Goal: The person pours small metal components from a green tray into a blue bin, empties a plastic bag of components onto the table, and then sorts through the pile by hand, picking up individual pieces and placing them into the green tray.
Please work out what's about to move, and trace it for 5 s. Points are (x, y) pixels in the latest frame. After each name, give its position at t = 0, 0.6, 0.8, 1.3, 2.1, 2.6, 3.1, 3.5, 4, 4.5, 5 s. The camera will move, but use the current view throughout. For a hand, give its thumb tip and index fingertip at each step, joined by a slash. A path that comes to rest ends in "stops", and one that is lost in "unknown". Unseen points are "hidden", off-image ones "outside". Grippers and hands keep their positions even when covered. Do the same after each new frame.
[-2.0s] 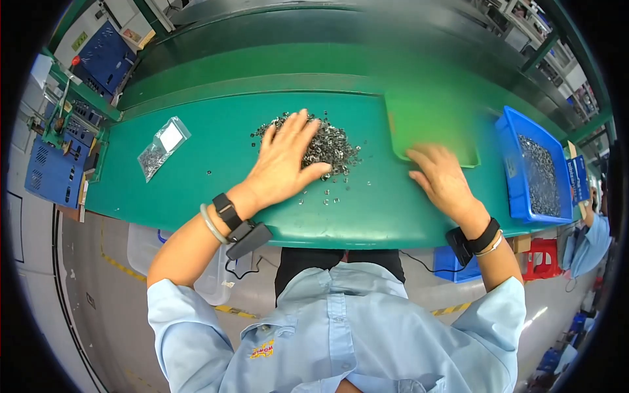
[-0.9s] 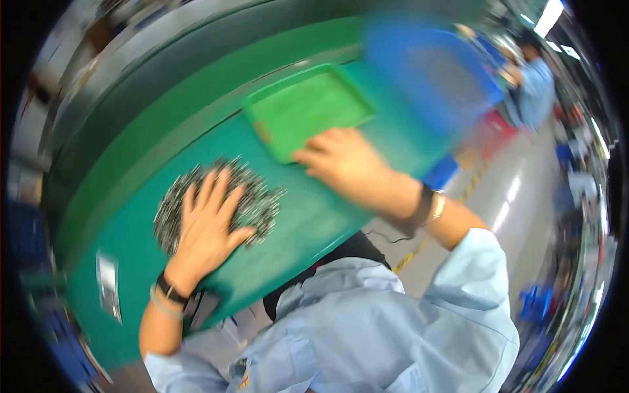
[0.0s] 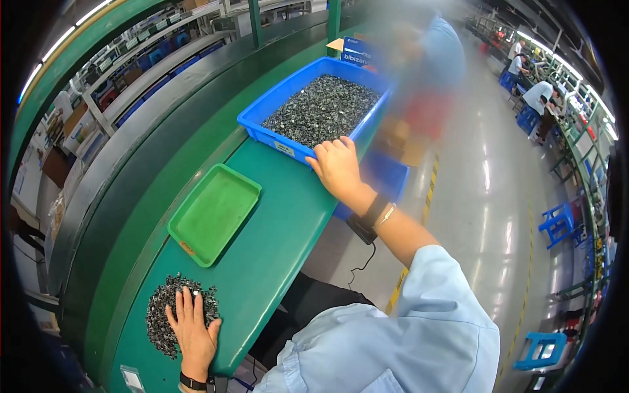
green plastic tray: (214, 214) (214, 214) (214, 214) (214, 214) (214, 217) (194, 202) stops
blue bin of metal components: (316, 110) (316, 115) (317, 112) (300, 124) stops
pile of small metal components: (179, 314) (179, 315) (179, 317) (178, 317) (180, 312) (180, 313) (180, 314) (190, 304) (192, 299) (197, 296) (186, 300)
left hand: (220, 322)/(197, 297) (219, 352)/(191, 332) (222, 352)/(193, 331) (217, 352)/(186, 331) (239, 331)/(209, 303) (246, 334)/(219, 304) (234, 323)/(201, 296) (254, 293)/(229, 263) (248, 307)/(224, 277) (195, 289)/(168, 273) (255, 308)/(221, 278)
right hand: (309, 160)/(319, 156) (316, 149)/(326, 145) (319, 148)/(331, 142) (245, 235)/(229, 214) (240, 248)/(225, 239) (214, 231)/(203, 226) (224, 298)/(198, 286) (258, 259)/(232, 243) (237, 273)/(207, 260) (238, 255)/(215, 239) (269, 293)/(231, 280)

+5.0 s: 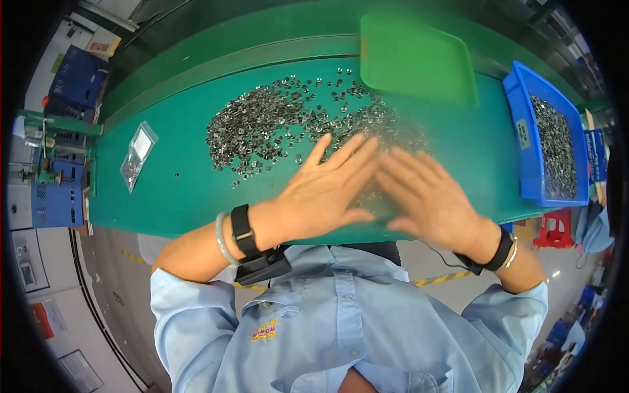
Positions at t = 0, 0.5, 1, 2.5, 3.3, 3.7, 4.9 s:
pile of small metal components: (307, 130) (309, 135) (310, 136) (322, 142) (331, 144) (332, 143) (333, 139)
left hand: (366, 214)/(373, 153) (316, 231)/(320, 172) (221, 150)/(201, 122) (395, 206)/(413, 156) (413, 206)/(435, 162) (415, 212)/(437, 173) (402, 176)/(412, 167)
right hand: (396, 220)/(384, 170) (364, 233)/(345, 180) (317, 107)/(316, 68) (428, 177)/(430, 131) (450, 188)/(449, 157) (458, 178)/(459, 151) (467, 162)/(465, 150)

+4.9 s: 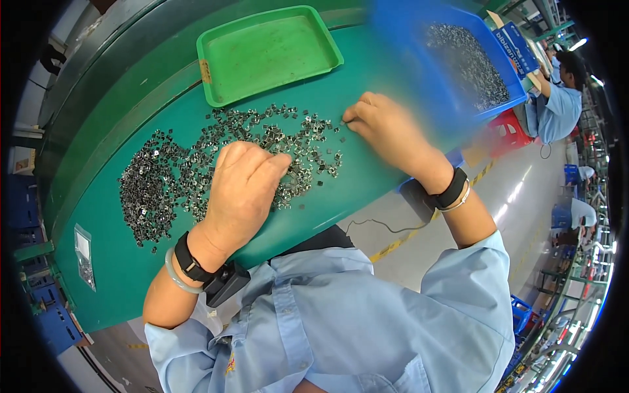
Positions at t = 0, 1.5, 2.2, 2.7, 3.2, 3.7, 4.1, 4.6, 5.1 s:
small square metal component: (344, 122) (269, 204) (269, 206) (271, 209) (270, 214) (276, 217) (280, 220) (278, 226) (281, 221)
left hand: (280, 176)/(283, 164) (249, 205)/(269, 203) (255, 211)/(267, 201) (258, 215)/(271, 211) (256, 218)/(271, 216) (262, 220)/(272, 221) (261, 221)/(273, 222) (260, 226)/(270, 228) (258, 221)/(271, 226)
right hand: (356, 124)/(349, 113) (278, 209)/(275, 199) (278, 211)/(274, 202) (277, 216)/(276, 208) (279, 221)/(277, 215) (283, 224)/(282, 218) (287, 225)/(286, 217) (284, 230)/(285, 225) (286, 226)/(286, 219)

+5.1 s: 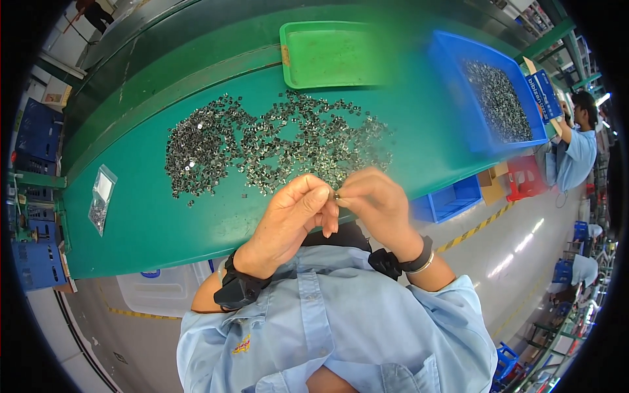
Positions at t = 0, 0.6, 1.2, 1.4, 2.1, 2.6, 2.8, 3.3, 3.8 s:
small square metal component: (336, 196) (370, 88) (361, 70) stops
small square metal component: hidden hidden (393, 132) (395, 134) (339, 186) (336, 186) (336, 187) (340, 193) (340, 203)
left hand: (321, 189)/(328, 198) (318, 182)/(329, 184) (321, 184)/(330, 187) (328, 189)/(338, 188) (327, 184)/(340, 184) (327, 185)/(335, 187) (328, 186)/(334, 188) (333, 190)/(336, 193) (327, 196)/(334, 200)
right hand: (339, 203)/(344, 194) (375, 93)/(377, 89) (403, 132)/(402, 124) (402, 141)/(403, 132) (345, 194)/(346, 180) (344, 193)/(345, 183) (343, 196)/(346, 186) (346, 200)/(351, 189) (343, 205)/(347, 199)

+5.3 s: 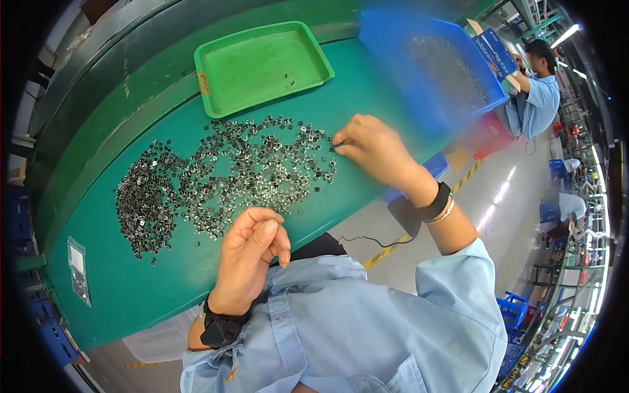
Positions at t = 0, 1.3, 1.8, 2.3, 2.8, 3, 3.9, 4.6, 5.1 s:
small square metal component: (332, 147) (274, 214) (273, 219) (276, 219) (277, 233) (280, 232) (293, 78) (286, 87) (286, 87)
small square metal component: hidden hidden hidden hidden hidden hidden hidden (334, 139) (286, 207)
left hand: (271, 221)/(280, 221) (262, 213)/(278, 211) (265, 218)/(274, 221) (268, 222)/(274, 224) (261, 228)/(270, 231) (265, 228)/(273, 232) (256, 219)/(267, 216) (266, 224)/(277, 221) (275, 215)/(286, 212)
right hand: (344, 148)/(341, 140) (286, 218)/(284, 209) (285, 222)/(282, 215) (288, 223)/(284, 217) (285, 234)/(285, 225) (285, 235)/(286, 227) (298, 83)/(301, 78) (339, 146)/(338, 137) (295, 218)/(292, 210)

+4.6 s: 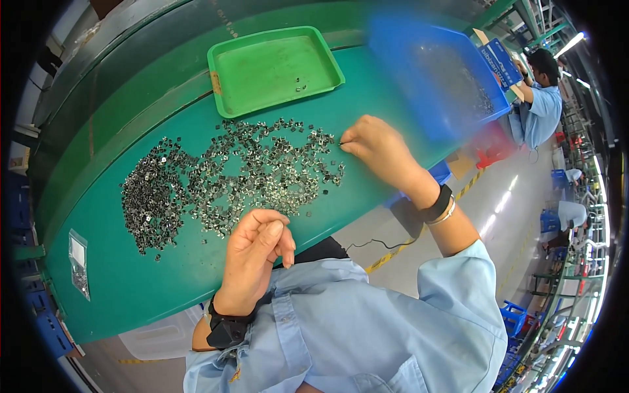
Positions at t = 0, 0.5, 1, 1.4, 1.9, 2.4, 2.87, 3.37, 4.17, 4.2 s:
small square metal component: (341, 143) (294, 208) (291, 219) (292, 232) (296, 228) (297, 229) (305, 81) (284, 96) hidden hidden
small square metal component: hidden hidden hidden hidden hidden hidden hidden (335, 138) (291, 213) (286, 214)
left hand: (274, 224)/(285, 221) (284, 215)/(294, 212) (276, 223)/(288, 221) (279, 234)/(285, 236) (279, 232)/(286, 233) (279, 232)/(285, 233) (270, 224)/(282, 220) (270, 228)/(282, 224) (278, 217)/(290, 213) (276, 218)/(288, 214)
right hand: (347, 150)/(346, 141) (303, 219)/(302, 210) (297, 227)/(295, 219) (298, 239)/(296, 230) (299, 234)/(299, 226) (297, 238)/(299, 231) (310, 86)/(310, 80) (344, 140)/(345, 133) (297, 222)/(293, 215) (294, 223)/(290, 216)

